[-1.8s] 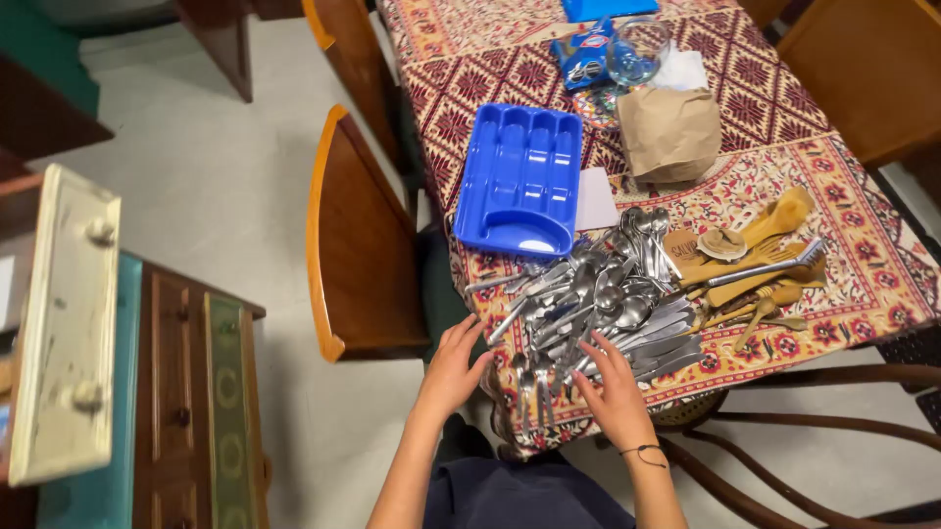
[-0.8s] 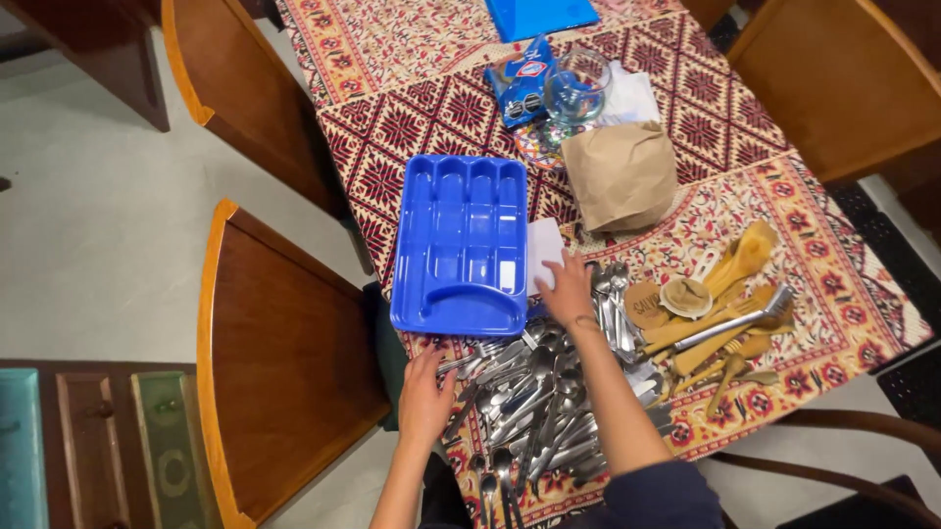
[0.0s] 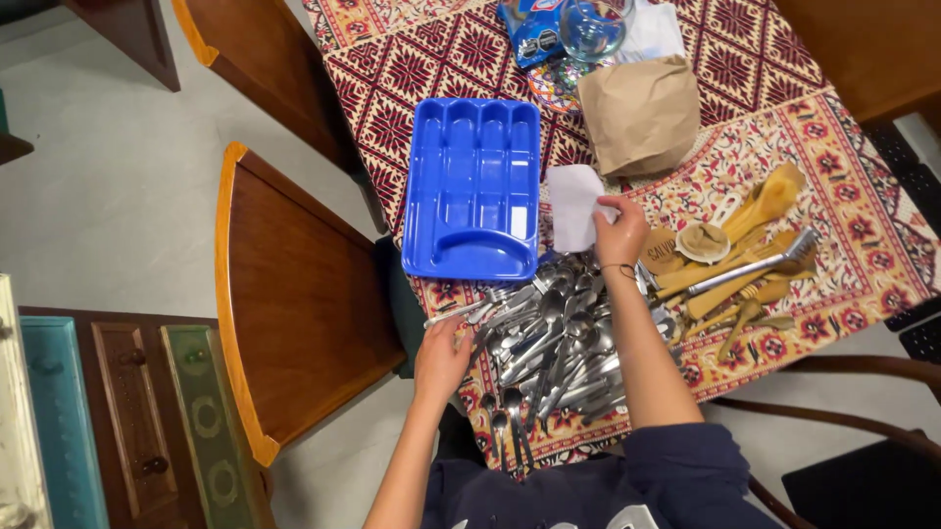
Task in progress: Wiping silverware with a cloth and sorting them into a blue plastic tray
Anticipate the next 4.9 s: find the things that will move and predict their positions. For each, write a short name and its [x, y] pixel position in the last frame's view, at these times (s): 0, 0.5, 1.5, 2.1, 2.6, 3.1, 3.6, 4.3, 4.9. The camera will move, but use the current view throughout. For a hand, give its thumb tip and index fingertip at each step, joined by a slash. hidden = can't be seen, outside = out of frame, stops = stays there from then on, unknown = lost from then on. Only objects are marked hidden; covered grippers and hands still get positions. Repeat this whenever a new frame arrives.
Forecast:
white wiping napkin: [576, 206] [636, 335] [634, 357] [562, 324] [557, 332] [545, 326] [549, 322] [551, 321] [557, 321]
left hand: [468, 337]/[464, 320] [536, 362]/[532, 346] [555, 340]/[553, 345] [541, 364]/[542, 362] [525, 370]/[524, 376] [523, 362]/[529, 367] [527, 359]/[532, 367] [522, 367]/[526, 381] [526, 368]/[532, 375]
right hand: [595, 213]/[600, 199] [648, 343]/[665, 337] [631, 365]/[649, 355] [552, 344]/[567, 315] [553, 337]/[559, 331] [536, 325]/[538, 331] [539, 326]/[545, 329] [544, 327]/[555, 318] [555, 326]/[562, 323]

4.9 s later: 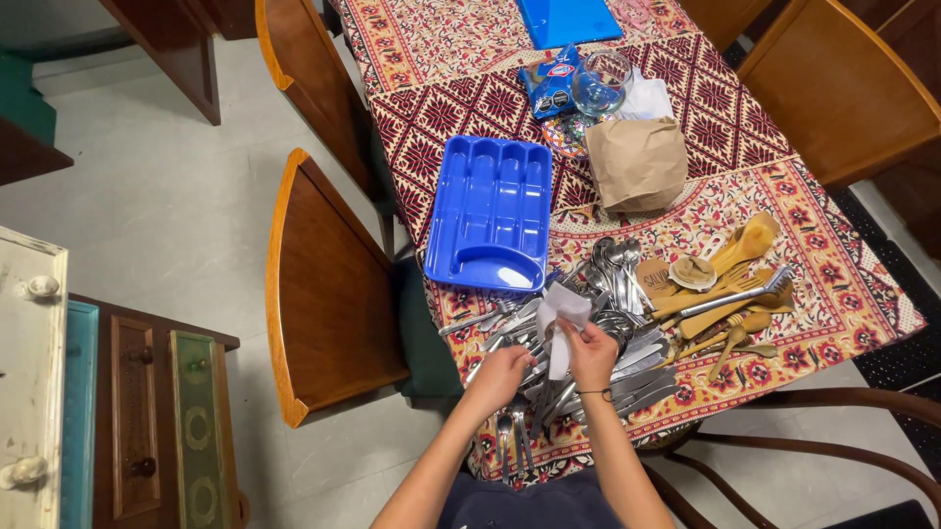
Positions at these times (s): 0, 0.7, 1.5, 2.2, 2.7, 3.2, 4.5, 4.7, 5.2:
blue plastic cutlery tray: [490, 213] [494, 211] [480, 198] [469, 215] [477, 218] [471, 217] [473, 213] stops
white wiping napkin: [562, 317] [590, 334] [583, 314] [584, 316] [585, 318] stops
left hand: [533, 356]/[537, 365] [495, 281]/[461, 285] [438, 258]/[417, 246] [383, 219]/[375, 204] [418, 251]/[396, 266] [405, 246]/[371, 256] [396, 261]/[392, 247] [410, 260]/[385, 259] [432, 235]/[412, 221]
right hand: [560, 321]/[566, 320] [590, 334]/[597, 334] [584, 313]/[586, 312] [584, 314]/[586, 314] [586, 317]/[589, 314] stops

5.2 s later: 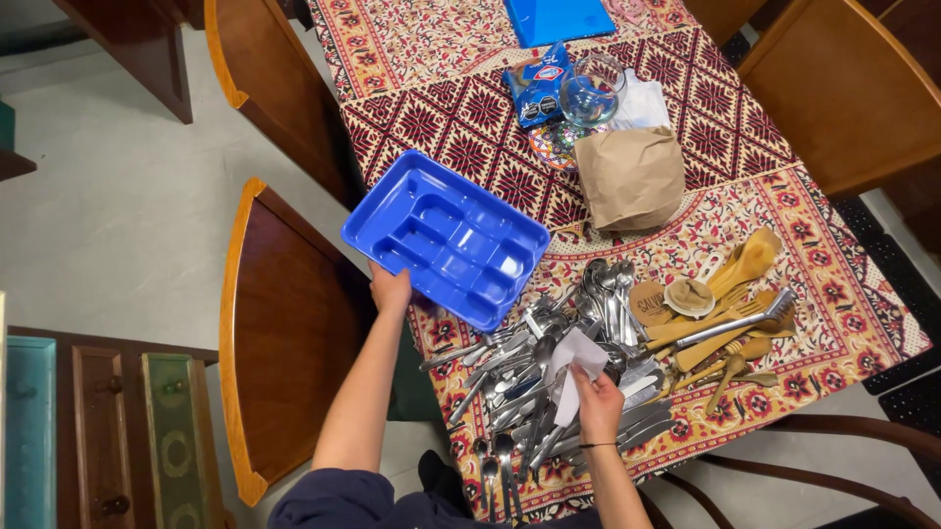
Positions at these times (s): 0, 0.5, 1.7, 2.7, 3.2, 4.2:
white wiping napkin: [575, 363] [571, 363] [554, 375] [536, 376] [524, 344] [521, 356]
small metal teaspoon: hidden hidden [526, 409] hidden hidden [517, 359]
left hand: [401, 270]/[379, 253] [396, 246]/[381, 230] [522, 407]/[522, 425] [521, 419]/[513, 436] [505, 404]/[499, 423] [506, 397]/[502, 412]
right hand: [574, 367]/[579, 360] [571, 366]/[576, 359] [551, 378]/[558, 376] [529, 387]/[537, 377] [525, 351]/[533, 343] [539, 363]/[531, 364]

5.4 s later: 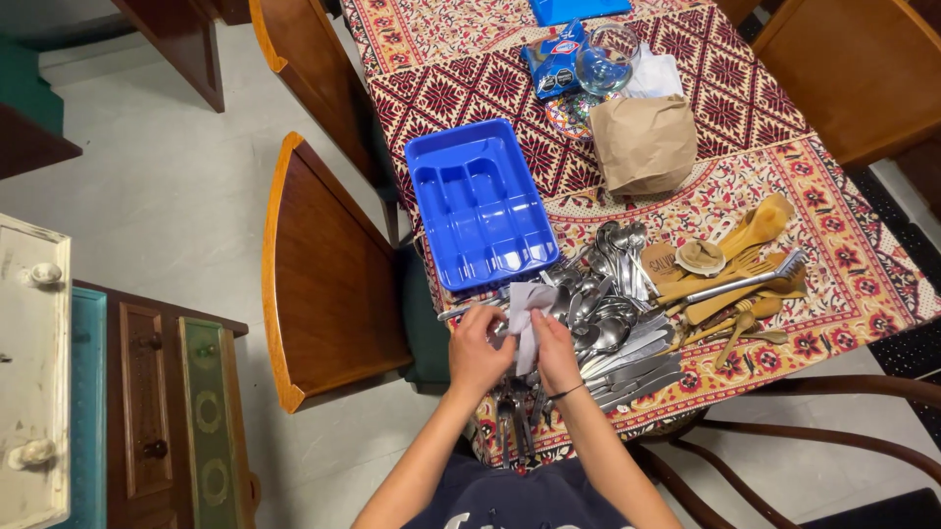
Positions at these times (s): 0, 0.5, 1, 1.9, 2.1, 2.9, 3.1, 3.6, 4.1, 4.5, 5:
white wiping napkin: [528, 314] [510, 341] [505, 361] [509, 305] [501, 265] [505, 212] [511, 212] [513, 214] [526, 223] [541, 280] [580, 364]
small metal teaspoon: [506, 325] [505, 325] [503, 324] [480, 273] [462, 247] [451, 160] [446, 138] [451, 149] [441, 160] stops
left hand: [512, 338]/[506, 324] [501, 314]/[502, 310] [501, 310]/[497, 311] [453, 268]/[453, 269] [436, 246]/[436, 246] [418, 164]/[416, 168] [419, 147]/[419, 150] [424, 148]/[422, 151] [429, 175]/[418, 163] [439, 219]/[439, 207] [491, 308]/[495, 294]
right hand: [534, 307]/[523, 317] [512, 328]/[506, 344] [505, 328]/[501, 344] [513, 290]/[511, 296] [499, 258]/[502, 257] [509, 200]/[510, 203] [513, 202]/[514, 204] [518, 204]/[516, 206] [531, 213]/[531, 215] [547, 272]/[546, 272] [593, 368]/[588, 369]

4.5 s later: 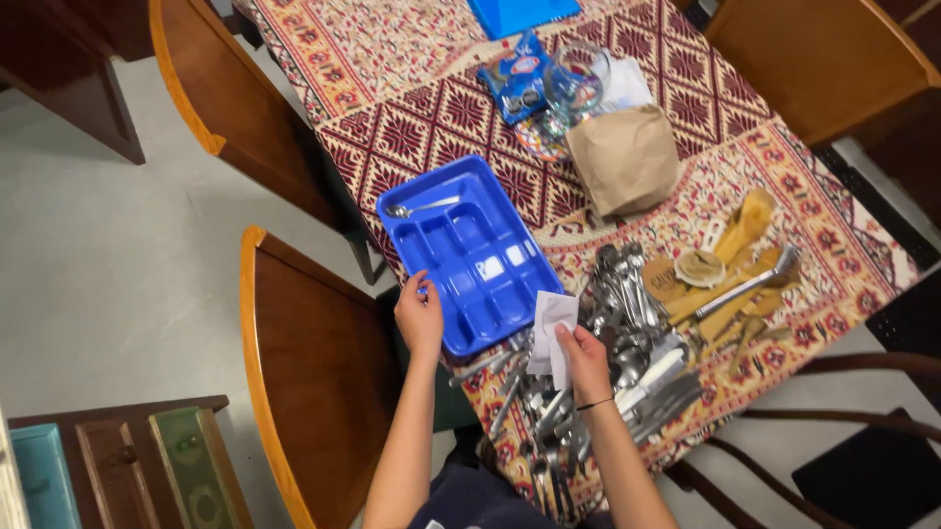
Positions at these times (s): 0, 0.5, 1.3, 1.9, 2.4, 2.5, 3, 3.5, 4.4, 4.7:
white wiping napkin: [553, 334] [604, 406] [622, 421] [616, 414] [609, 404] [609, 403] [613, 403] [616, 401] [588, 344] [587, 356]
left hand: [431, 288]/[427, 273] [505, 375]/[506, 358] [518, 401]/[518, 389] [544, 358]/[550, 350] [543, 350]/[547, 336] [541, 345]/[546, 332] [550, 332]/[543, 333] [569, 307]/[566, 303] [577, 373]/[578, 374] [570, 379]/[568, 381]
right hand: [558, 325]/[555, 322] [618, 409]/[612, 409] [636, 418]/[627, 421] [628, 409]/[619, 409] [620, 398]/[612, 405] [618, 395]/[610, 402] [625, 396]/[616, 400] [627, 393]/[618, 404] [584, 352]/[587, 361] [576, 356]/[581, 366]

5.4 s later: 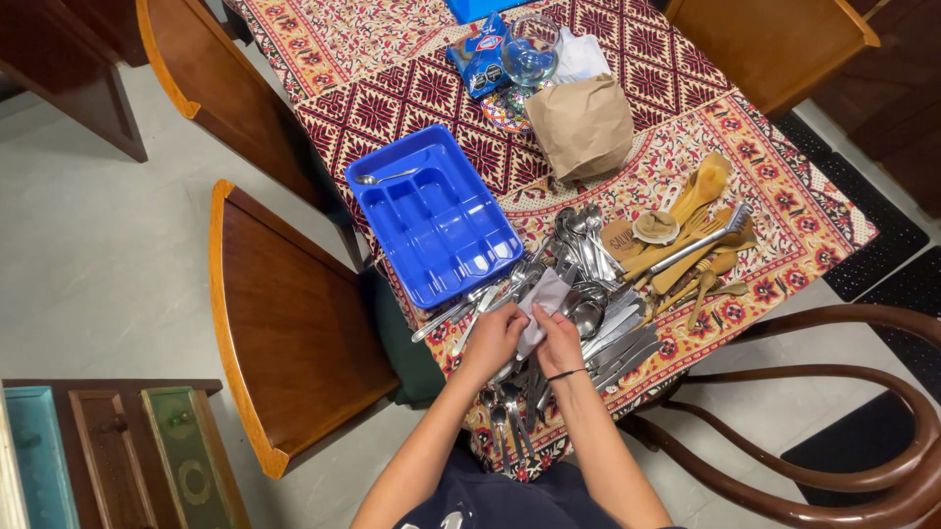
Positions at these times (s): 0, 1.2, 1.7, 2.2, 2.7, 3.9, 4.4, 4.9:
white wiping napkin: [541, 304] [536, 303] [526, 304] [501, 314] [478, 302] [471, 223] [523, 248] [589, 304]
small metal teaspoon: hidden [502, 296] [492, 297] [479, 300] [459, 281] [398, 169] stops
left hand: [527, 320]/[527, 324] [502, 301]/[509, 302] [497, 294]/[495, 294] [485, 291]/[486, 289] [434, 265]/[433, 268] [367, 177]/[365, 178] [389, 188]/[377, 182] [498, 279]/[498, 275]
right hand: [535, 304]/[534, 308] [535, 299]/[538, 313] [526, 298]/[524, 308] [494, 313]/[494, 316] [478, 308]/[480, 303] [469, 215]/[472, 219] [529, 244]/[520, 249] [611, 302]/[602, 294]

